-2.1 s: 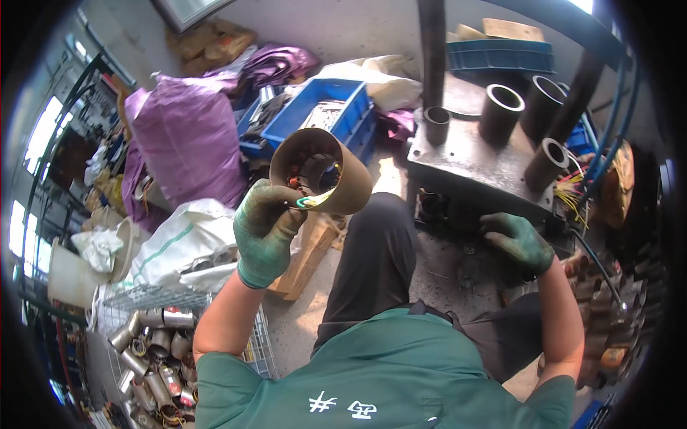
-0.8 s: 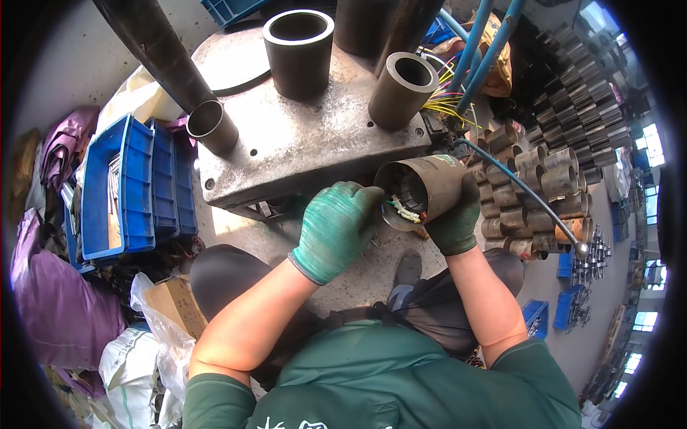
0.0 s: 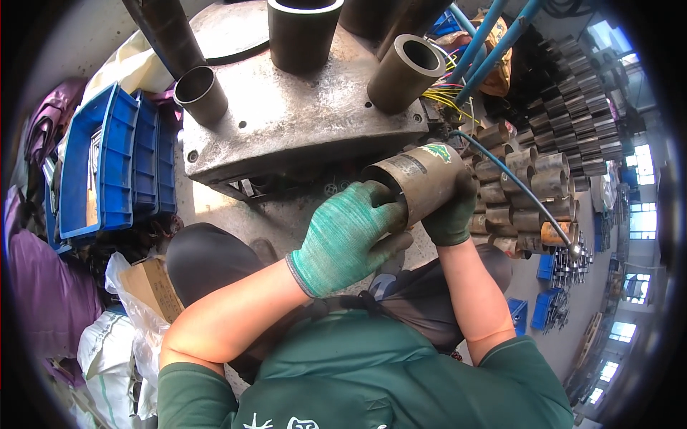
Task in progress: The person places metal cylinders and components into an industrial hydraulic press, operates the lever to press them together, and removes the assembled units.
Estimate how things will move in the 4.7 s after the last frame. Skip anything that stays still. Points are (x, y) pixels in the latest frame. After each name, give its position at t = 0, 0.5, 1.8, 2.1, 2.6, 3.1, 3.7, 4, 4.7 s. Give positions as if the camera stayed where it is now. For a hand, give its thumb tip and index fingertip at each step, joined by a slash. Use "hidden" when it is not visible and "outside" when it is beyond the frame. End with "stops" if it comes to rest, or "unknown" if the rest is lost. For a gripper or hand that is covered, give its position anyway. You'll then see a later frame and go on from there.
motor housing with green label: (416, 182) (419, 185) (429, 174) (444, 139) outside outside outside stops
blue press lever with ball knob: (518, 182) (518, 182) (518, 182) (518, 182) (518, 182) (518, 182) (518, 182) (519, 184) (512, 129)
copper-wound stator ring with wires: (407, 193) (401, 195) (408, 183) (408, 147) hidden hidden hidden hidden hidden
left hand: (402, 240)/(402, 215) (389, 233)/(399, 218) (380, 206)/(385, 190) (361, 165)/(365, 155) (401, 192)/(398, 178) (404, 207)/(400, 188) (397, 212)/(396, 192) (381, 207)/(383, 189) (407, 90)/(371, 44)
right hand: (471, 172)/(426, 146) (476, 170)/(428, 144) (489, 171)/(448, 142) (508, 143)/(475, 109) outside outside (523, 95)/(527, 60) (569, 239)/(574, 225) (587, 118)/(605, 120)

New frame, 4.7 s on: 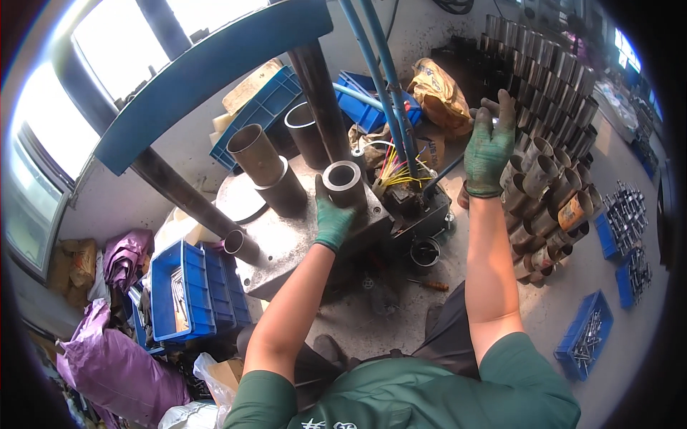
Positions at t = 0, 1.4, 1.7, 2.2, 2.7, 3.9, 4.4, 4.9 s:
narrow thick-walled steel sleeve: (345, 186) (230, 109) (222, 118) (231, 121) (242, 128) stops
small thin-walled steel tube: (242, 247) (242, 247) (242, 247) (242, 247) (238, 241) (219, 99) stops
blue press lever with ball knob: (448, 169) (470, 179) (466, 178) (464, 182) (464, 181) (466, 226) (463, 235) (459, 233)
left hand: (357, 195)/(322, 177) (240, 102)/(219, 97) (237, 108)/(209, 109) (250, 116)/(218, 115) (248, 226)/(215, 232) (245, 102)/(218, 108) stops
right hand: (480, 110)/(496, 91) (491, 116)/(490, 109) (489, 113)/(489, 108) (493, 115)/(492, 110) (496, 113)/(495, 108) (497, 286)/(504, 280) (488, 292)/(499, 293) (486, 287)/(499, 291)

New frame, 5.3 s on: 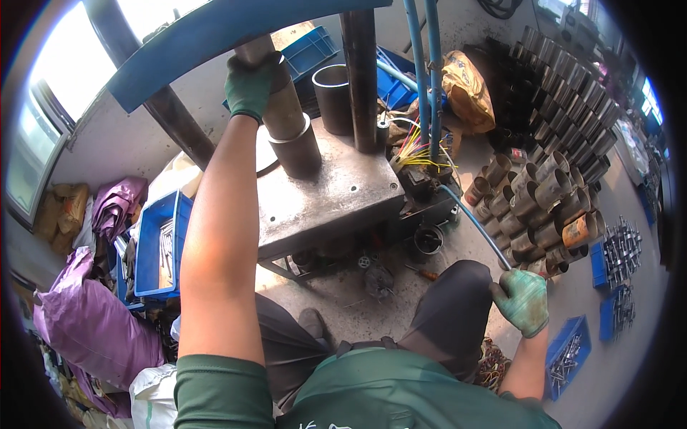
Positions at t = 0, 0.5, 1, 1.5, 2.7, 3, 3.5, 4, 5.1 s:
motor housing with green label: (284, 114) (284, 114) (284, 114) (284, 114) (284, 114) (284, 114) (284, 114) (289, 102) (370, 197)
small thin-walled steel tube: (255, 51) (254, 58) (259, 66) (258, 74) (294, 164) (247, 197) (241, 208) stops
blue press lever with ball knob: (478, 225) (478, 226) (479, 225) (479, 223) (480, 158) (485, 207) stops
left hand: (280, 55)/(243, 60) (280, 62)/(243, 65) (285, 70)/(248, 70) (287, 76)/(251, 70) (317, 153)/(274, 128) (260, 194)/(235, 179) (273, 185)/(257, 168) (300, 175)/(293, 164) (357, 242)/(318, 187)
right hand: (494, 286)/(506, 290) (493, 287)/(505, 291) (493, 287)/(506, 289) (497, 283)/(508, 283) (502, 98)/(506, 81) (537, 202)/(547, 159) (317, 142)/(315, 93) (278, 98)/(305, 54) (405, 184)/(371, 183)

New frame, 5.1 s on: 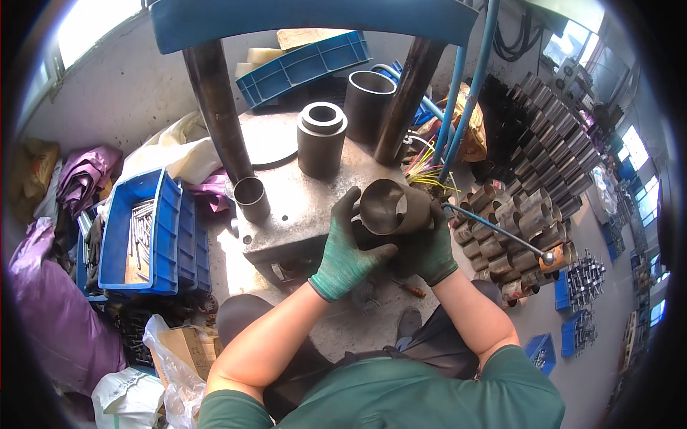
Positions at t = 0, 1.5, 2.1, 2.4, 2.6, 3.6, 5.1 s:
motor housing with green label: (396, 208) (368, 239) (376, 245) (337, 255) (174, 207) hidden hidden
wide thick-walled steel sleeve: (321, 147) (321, 147) (321, 147) (321, 147) (321, 147) (321, 147) (363, 176)
narrow thick-walled steel sleeve: (321, 116) (321, 116) (321, 116) (321, 116) (321, 116) hidden (326, 168)
left hand: (393, 251)/(355, 190) (357, 231)/(373, 224) (337, 225)/(363, 226) (309, 258)/(313, 237) (132, 220)/(140, 218) (320, 197)/(317, 188) (305, 223)/(311, 198)
right hand: (439, 201)/(400, 195) (426, 251)/(410, 232) (419, 244)/(407, 236) (415, 229)/(397, 230) (415, 225)/(395, 226) (360, 167)/(361, 138) (403, 163)/(389, 149)

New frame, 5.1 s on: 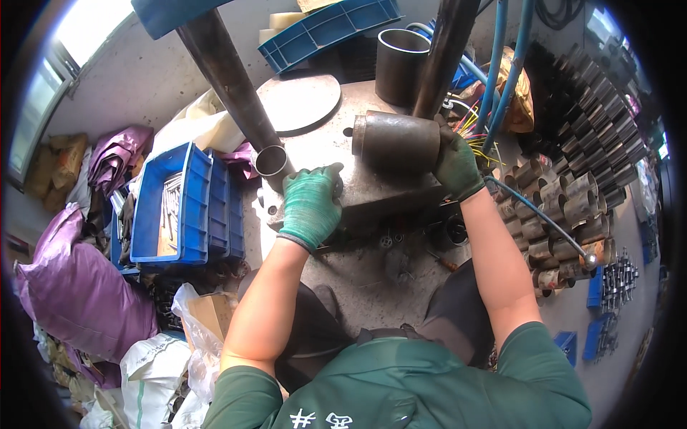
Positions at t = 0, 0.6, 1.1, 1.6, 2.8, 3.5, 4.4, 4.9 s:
wide thick-walled steel sleeve: (399, 143) (397, 154) (381, 151) (342, 117) (350, 123) stops
narrow thick-walled steel sleeve: (359, 134) (472, 170) (467, 167) (432, 154) (421, 144) stops
left hand: (333, 193)/(339, 166) (449, 174)/(452, 137) (404, 163)/(412, 149) (342, 122)/(333, 109) (365, 303)/(360, 300) (369, 292)/(370, 278) outside outside
right hand: (442, 130)/(428, 114) (491, 153)/(486, 152) (493, 153)/(492, 150) (433, 162)/(432, 138) (460, 237)/(451, 215) (440, 238)/(430, 220) (404, 229)/(404, 226) (426, 231)/(426, 226)

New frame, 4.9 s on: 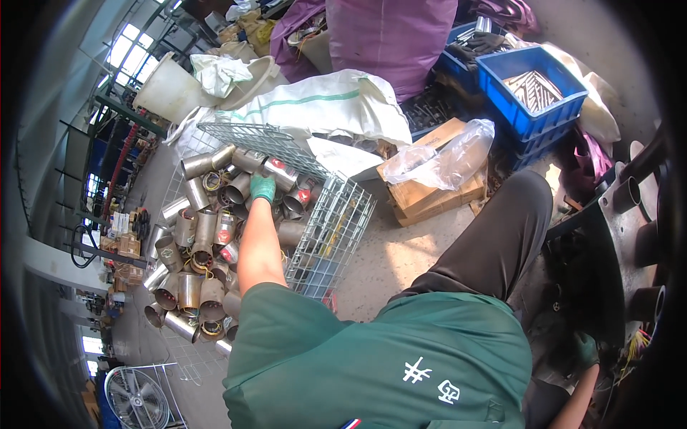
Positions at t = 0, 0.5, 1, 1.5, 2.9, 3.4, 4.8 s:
shiny motor housing with red label: (279, 173) (285, 174) (299, 184) (388, 146) (612, 329) (603, 327) hidden
left hand: (277, 174)/(266, 166) (282, 169)/(271, 157) (287, 175)/(285, 170) (359, 129)/(352, 137) (619, 320)/(625, 310) (618, 311)/(616, 312) (622, 315)/(619, 316)
right hand: (575, 338)/(576, 337) (573, 341)/(574, 341) (569, 336)/(572, 330) (579, 326)/(592, 299) (589, 339)/(627, 335) (584, 341)/(627, 326) unknown

